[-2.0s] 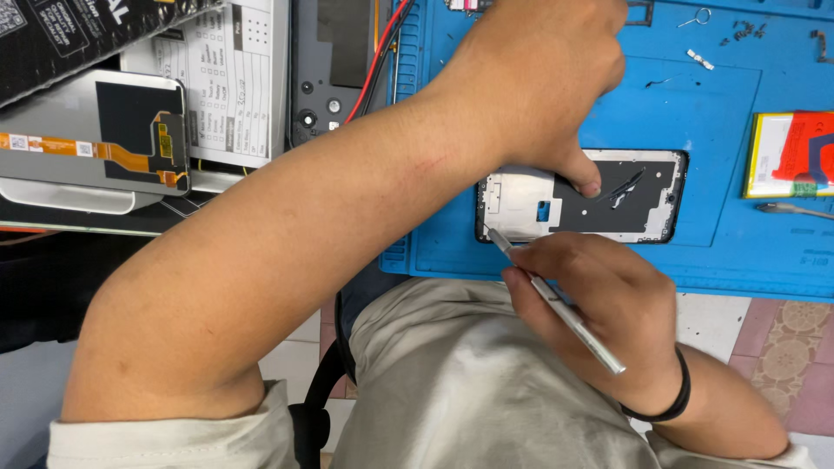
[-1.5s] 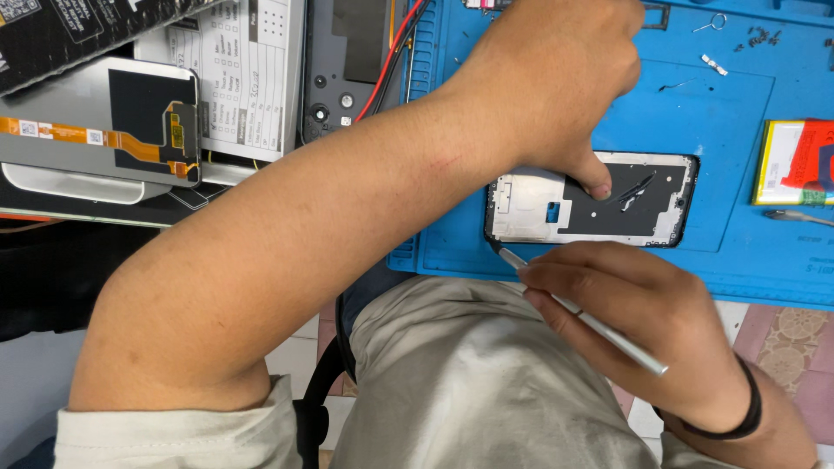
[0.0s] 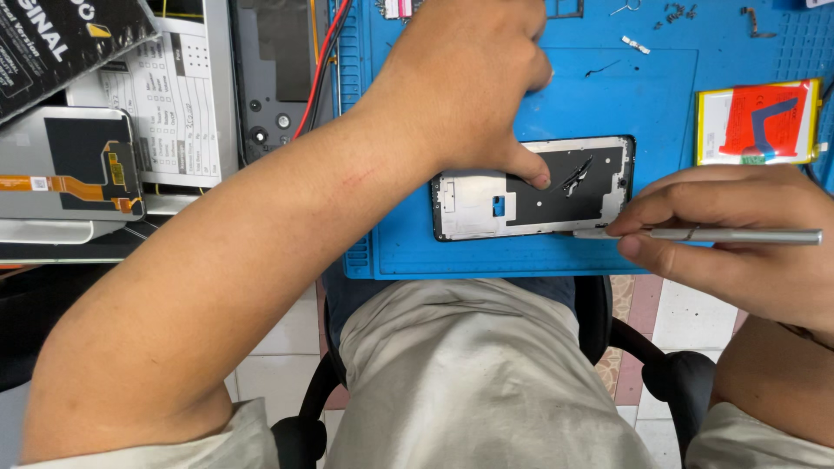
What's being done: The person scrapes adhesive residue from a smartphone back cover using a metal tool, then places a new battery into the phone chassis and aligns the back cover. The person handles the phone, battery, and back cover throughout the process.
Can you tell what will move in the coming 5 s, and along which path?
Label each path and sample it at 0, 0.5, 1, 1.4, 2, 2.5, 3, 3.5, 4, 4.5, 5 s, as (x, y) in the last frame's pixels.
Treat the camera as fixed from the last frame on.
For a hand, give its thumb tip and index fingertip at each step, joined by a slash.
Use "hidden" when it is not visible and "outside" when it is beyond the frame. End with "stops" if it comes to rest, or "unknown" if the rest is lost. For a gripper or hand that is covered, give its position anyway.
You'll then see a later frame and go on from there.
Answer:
silver craft knife: (691, 234) (756, 231) (790, 249) (757, 237) (739, 213) (761, 112) (699, 82) (644, 110) (682, 76) (590, 108) (580, 123)
phone chassis frame: (534, 189) (534, 187) (564, 192) (539, 181) (536, 183) (532, 183) (528, 186) (526, 185) (525, 183) (514, 181) (504, 181)
left hand: (539, 186)/(519, 87) (540, 185)/(529, 85) (583, 159)/(572, 78) (603, 310)/(591, 203) (603, 315)/(578, 202) (601, 317)/(580, 200) (594, 310)/(599, 197) (588, 309)/(590, 202) (585, 306)/(588, 204) (584, 311)/(582, 209) (580, 305)/(580, 201)
right hand: (636, 252)/(621, 232) (701, 246)/(691, 232) (762, 238)/(757, 226) (712, 213)/(730, 204) (694, 177)/(713, 174) (695, 130)/(697, 112) (644, 110)/(637, 92) (586, 130)/(582, 116) (638, 71)/(635, 71) (547, 122)/(545, 115) (538, 138)/(537, 125)

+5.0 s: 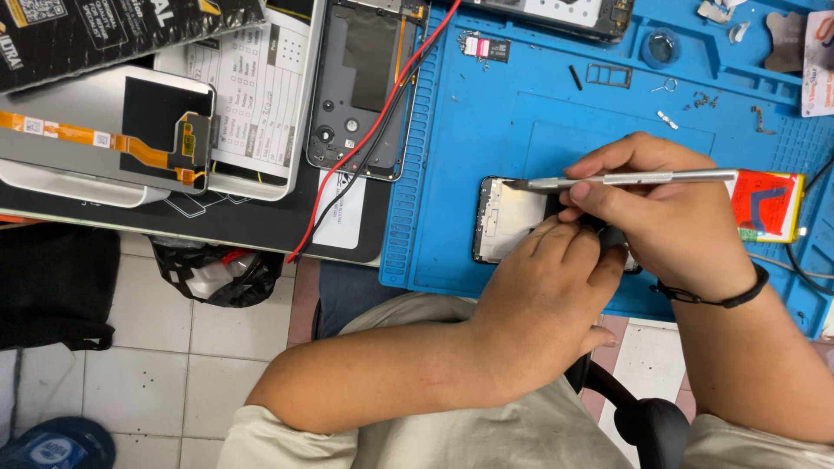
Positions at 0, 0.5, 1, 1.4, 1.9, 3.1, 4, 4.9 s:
silver craft knife: (620, 179) (626, 174) (608, 144) (599, 185) (609, 173) (833, 400) outside outside
phone chassis frame: (545, 219) (546, 219) (552, 218) (517, 218) (521, 217) (571, 223) stops
left hand: (603, 343)/(619, 246) (604, 345)/(620, 252) (607, 347)/(617, 256) (606, 346)/(609, 269) (606, 347)/(607, 272) (626, 349)/(629, 252) (631, 348)/(632, 255) (631, 354)/(634, 252)
right hand: (580, 186)/(579, 174) (587, 178)/(588, 170) (568, 155)/(568, 141) (550, 187)/(556, 170) (574, 172)/(570, 162) (828, 393)/outside (827, 407)/outside outside

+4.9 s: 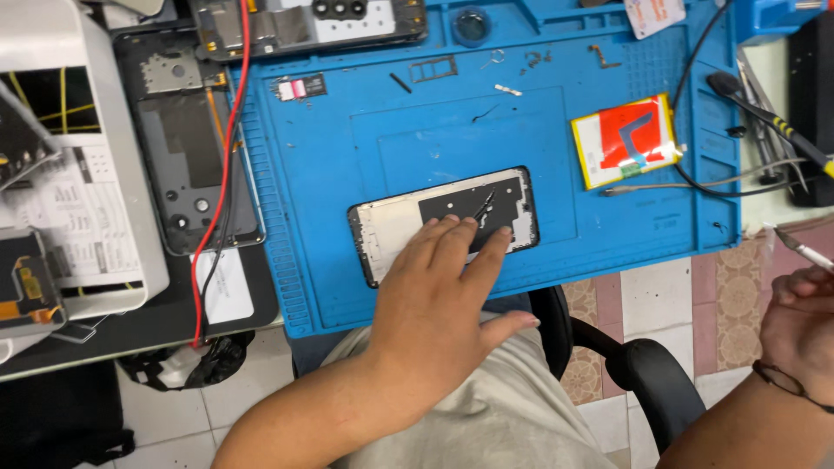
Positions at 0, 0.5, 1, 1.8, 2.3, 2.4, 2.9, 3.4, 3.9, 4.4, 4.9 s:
silver craft knife: (816, 258) (537, 179) (422, 202) (406, 243) (423, 231) (442, 184) (451, 167) (424, 140) (325, 121) (337, 173) (357, 242)
phone chassis frame: (443, 223) (424, 231) (379, 243) (377, 230) (383, 226) (388, 233) (395, 227) (411, 223) (408, 226) (384, 250) (368, 222)
left hand: (529, 329)/(498, 233) (521, 336)/(483, 231) (512, 338)/(484, 262) (511, 333)/(491, 269) (510, 331)/(487, 272) (507, 330)/(474, 258) (510, 331)/(480, 249) (515, 332)/(482, 247) (514, 328)/(478, 235) (515, 329)/(486, 263) (519, 327)/(498, 263)
right hand: outside/(828, 285) (477, 202)/(486, 180) (387, 225)/(386, 198) (381, 262)/(361, 249) (391, 262)/(379, 245) (398, 214)/(405, 196) (412, 187)/(424, 169) (391, 168)/(397, 151) (338, 184)/(327, 167) (347, 221)/(337, 211) (369, 281)/(348, 274)

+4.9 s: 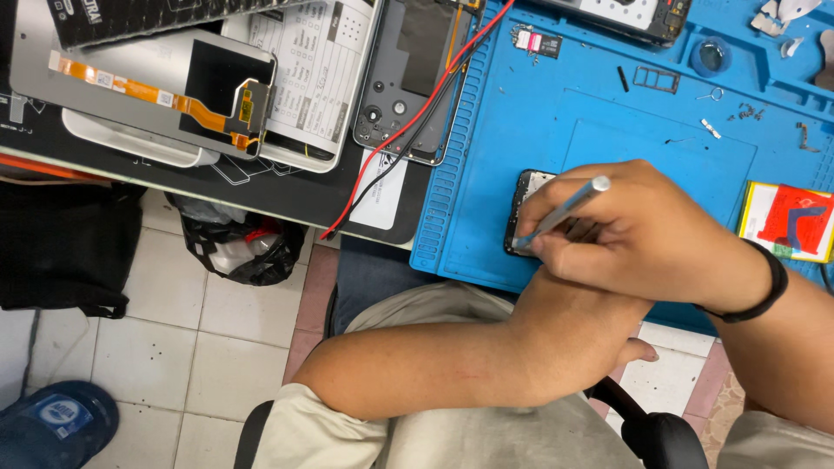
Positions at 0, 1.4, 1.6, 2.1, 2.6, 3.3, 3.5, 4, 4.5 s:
silver craft knife: (560, 212) (791, 200) outside outside outside outside outside outside outside
phone chassis frame: (528, 202) (595, 231) (590, 235) (594, 231) (590, 233) (598, 237) (611, 239) stops
left hand: (647, 360)/(652, 292) (652, 367)/(665, 268) (655, 371)/(669, 273) (665, 376)/(685, 280) (666, 375)/(680, 281) (670, 383)/(682, 283) (691, 381)/(696, 272) (730, 347)/(743, 241) (548, 148)/(579, 128)
right hand: (550, 252)/(535, 237) (773, 221)/(781, 200) outside outside outside outside outside outside outside

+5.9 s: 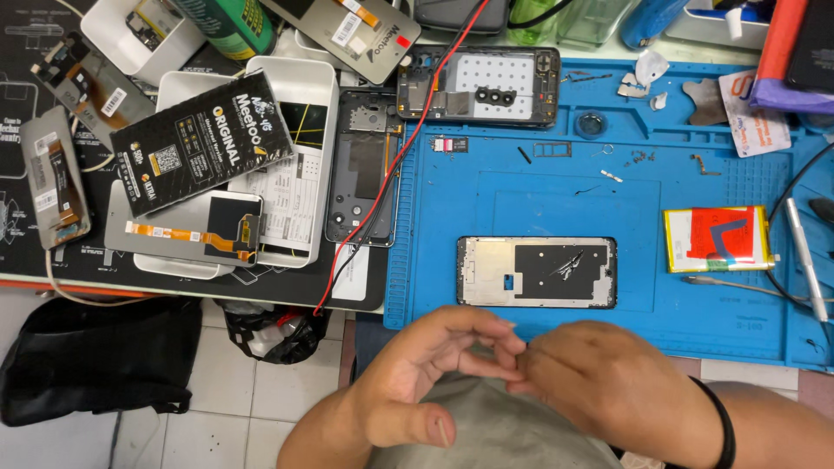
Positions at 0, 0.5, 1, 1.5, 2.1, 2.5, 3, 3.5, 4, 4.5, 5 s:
Meetoo replacement screen: (345, 23) (345, 23) (333, 12) (366, 139) (424, 363) (434, 355) (429, 313) (423, 262) (545, 271) (642, 337) (673, 388)
clear film strip with red tab: (401, 42) (401, 42) hidden hidden hidden (502, 292) (577, 299) (742, 238) (764, 286) stops
left hand: (449, 439)/(505, 331) (425, 321)/(414, 284) (414, 350)/(403, 312) (334, 310)/(396, 311) (406, 349)/(484, 324) (413, 345)/(491, 316) (406, 326)/(472, 272) (405, 272)/(450, 219) (518, 304)/(526, 257) (597, 371)/(606, 302) (575, 213)/(542, 175)
right hand: (527, 397)/(538, 379) (449, 284)/(468, 266) (360, 64)/outside unknown

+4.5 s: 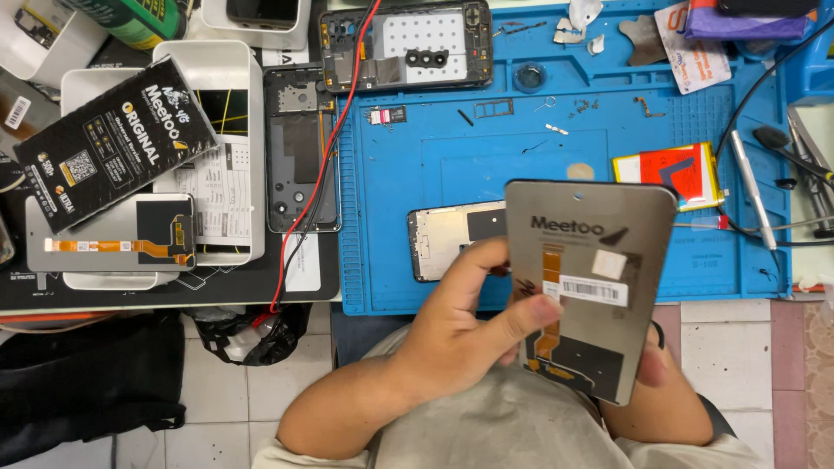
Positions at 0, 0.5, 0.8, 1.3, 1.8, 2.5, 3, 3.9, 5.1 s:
phone chassis frame: (463, 234) (463, 234) (498, 236) (504, 235) (487, 273) (406, 240) (413, 233) (453, 245) (439, 275)
Meetoo replacement screen: (586, 287) (627, 331) (601, 320) (649, 330) (646, 325) (526, 276) (503, 276) (503, 239) (472, 259)
left hand: (536, 326)/(543, 257) (504, 169)/(477, 136) (523, 168)/(492, 167) (485, 194)/(485, 220) (467, 289)/(479, 195) (433, 327)/(388, 196) (451, 319)/(397, 192) (471, 318)/(419, 190) (477, 338)/(431, 224)
right hand: (652, 359)/(546, 272) (661, 403)/(554, 310) (636, 385)/(526, 301) (699, 408)/(575, 279) (694, 400)/(554, 312) (556, 355)/(538, 230) (538, 351)/(521, 218) (533, 325)/(524, 199) (509, 336)/(498, 252)

